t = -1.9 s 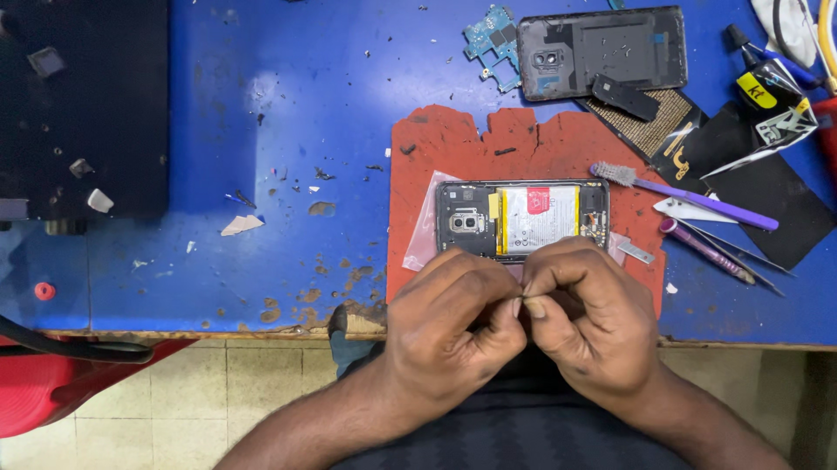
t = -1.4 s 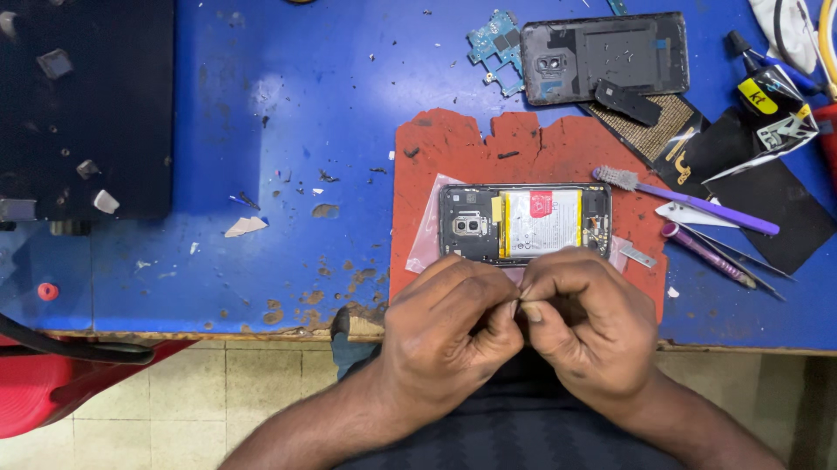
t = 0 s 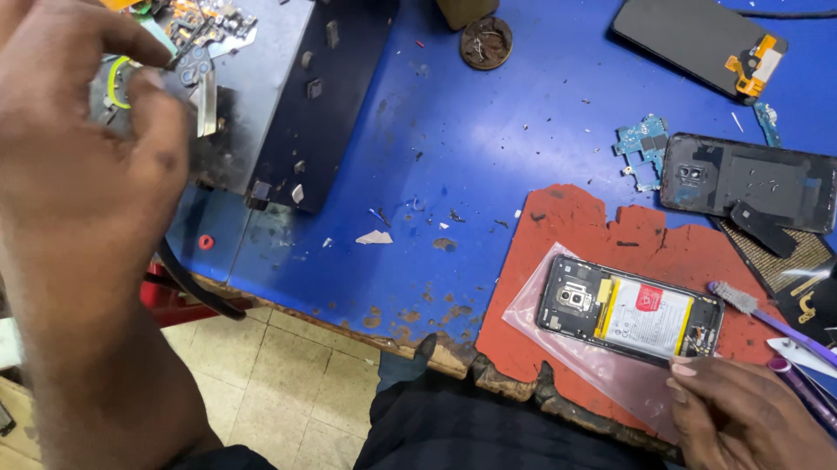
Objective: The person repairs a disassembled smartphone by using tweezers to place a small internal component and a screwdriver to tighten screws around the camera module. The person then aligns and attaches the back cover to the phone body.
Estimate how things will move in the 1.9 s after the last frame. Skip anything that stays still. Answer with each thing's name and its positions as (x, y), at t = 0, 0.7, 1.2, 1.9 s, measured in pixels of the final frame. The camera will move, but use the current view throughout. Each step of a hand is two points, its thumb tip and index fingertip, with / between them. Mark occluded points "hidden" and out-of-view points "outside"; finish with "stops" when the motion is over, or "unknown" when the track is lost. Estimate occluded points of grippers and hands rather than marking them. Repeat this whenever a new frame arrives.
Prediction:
left hand: (168, 133)/(176, 86) (198, 86)/(211, 37) (145, 23)/outside outside

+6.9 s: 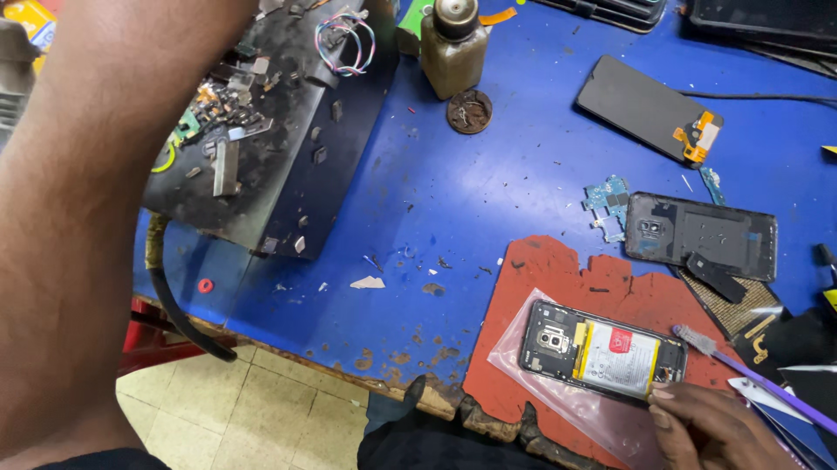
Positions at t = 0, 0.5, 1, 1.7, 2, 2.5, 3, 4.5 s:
small flat metal blade: hidden hidden hidden hidden (737, 445) outside outside outside
right hand: (662, 410)/(671, 397) (662, 410)/(675, 396) (719, 424)/(733, 422) (712, 416)/(729, 411) (744, 454)/(757, 443) outside outside outside

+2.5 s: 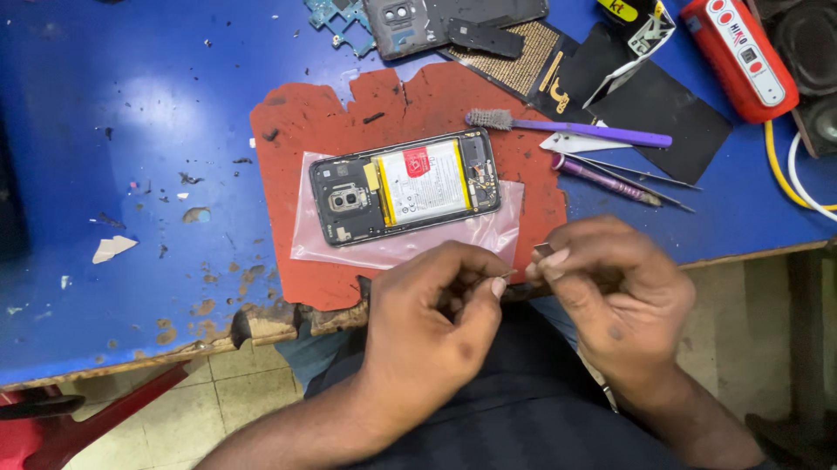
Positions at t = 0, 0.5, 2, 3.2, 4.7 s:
small flat metal blade: (543, 251) (546, 282) (539, 260) (549, 265) (560, 265)
tiny thin phone component: (509, 273) (542, 285) (535, 258) (540, 266) (545, 268)
left hand: (495, 282)/(495, 273) (533, 295)/(535, 279) (532, 275)/(529, 281) (540, 277)/(540, 270) (545, 279)/(549, 264)
right hand: (548, 267)/(556, 253) (551, 279)/(562, 262) (556, 267)/(555, 246) (554, 275)/(573, 268) (560, 279)/(585, 265)

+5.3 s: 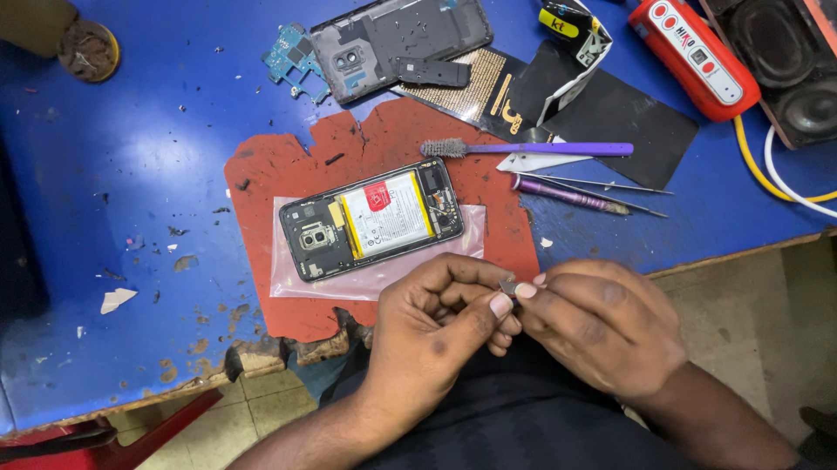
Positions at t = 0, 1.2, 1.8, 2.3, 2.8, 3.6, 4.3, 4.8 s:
small flat metal blade: (510, 287) hidden (547, 249) (614, 257) (578, 283) stops
tiny thin phone component: (504, 289) (497, 289) (495, 286) (542, 283) (583, 280) (582, 276) (574, 276) (572, 277)
left hand: (499, 300)/(507, 281) (487, 302)/(495, 288) (479, 302)/(482, 281) (566, 304)/(574, 273) (559, 319)/(577, 271) (559, 317)/(574, 276) (558, 318)/(571, 279) (562, 313)/(570, 288)
right hand: (515, 302)/(526, 287) (591, 216)/(607, 220) (556, 258)/(564, 241) (628, 270)/(638, 255) (600, 290)/(611, 271) (596, 292)/(608, 271) (587, 293)/(597, 273) (587, 291)/(594, 269)

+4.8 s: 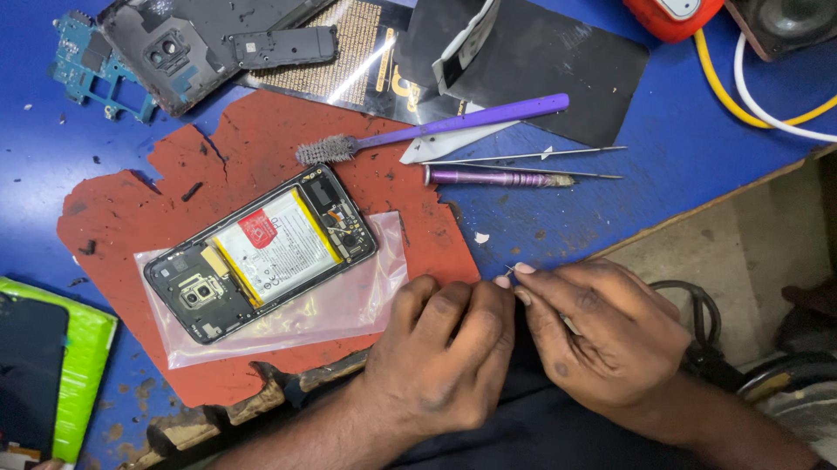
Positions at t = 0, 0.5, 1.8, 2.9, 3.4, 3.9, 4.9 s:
metal tweezers: (523, 158) (523, 158) (523, 158) (523, 158) (523, 158) (532, 155) (318, 395)
small flat metal blade: (511, 270) (508, 268) hidden hidden (534, 220) (513, 246) (513, 246)
left hand: (501, 318)/(504, 290) (498, 326)/(507, 281) (499, 316)/(504, 276) (9, 302)/(7, 278) (28, 361)/(7, 320) (123, 392)/(84, 388) (182, 370)/(107, 309)
right hand: (527, 285)/(528, 264) (529, 288)/(528, 266) (553, 288)/(557, 258) (537, 257)/(528, 231) (551, 231)/(549, 210) (559, 173)/(564, 164) (280, 362)/(269, 346)

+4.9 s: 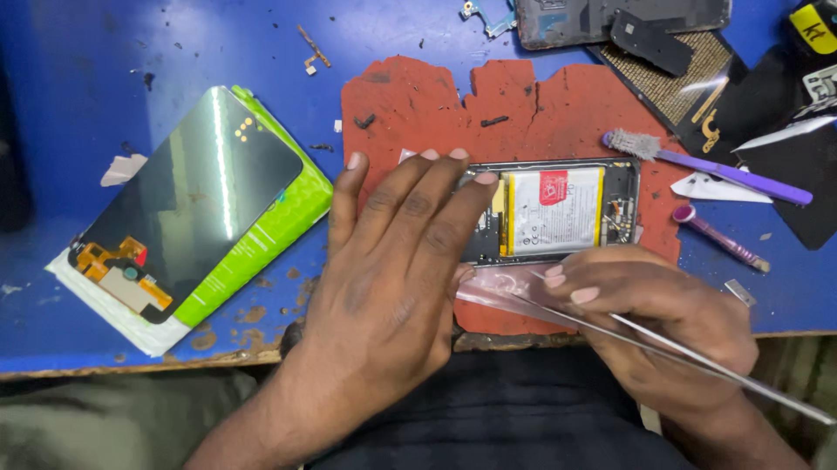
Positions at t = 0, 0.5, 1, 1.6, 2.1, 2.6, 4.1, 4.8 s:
metal tweezers: (680, 358) (663, 346) (658, 344) (662, 342) (660, 343) (660, 341) (658, 344) (828, 323)
right hand: (566, 306)/(594, 289) (561, 309)/(580, 296) (552, 302)/(577, 295) (557, 303)/(580, 294) (549, 299)/(573, 291) (549, 298)/(573, 288) (562, 300)/(575, 303) (820, 326)/outside

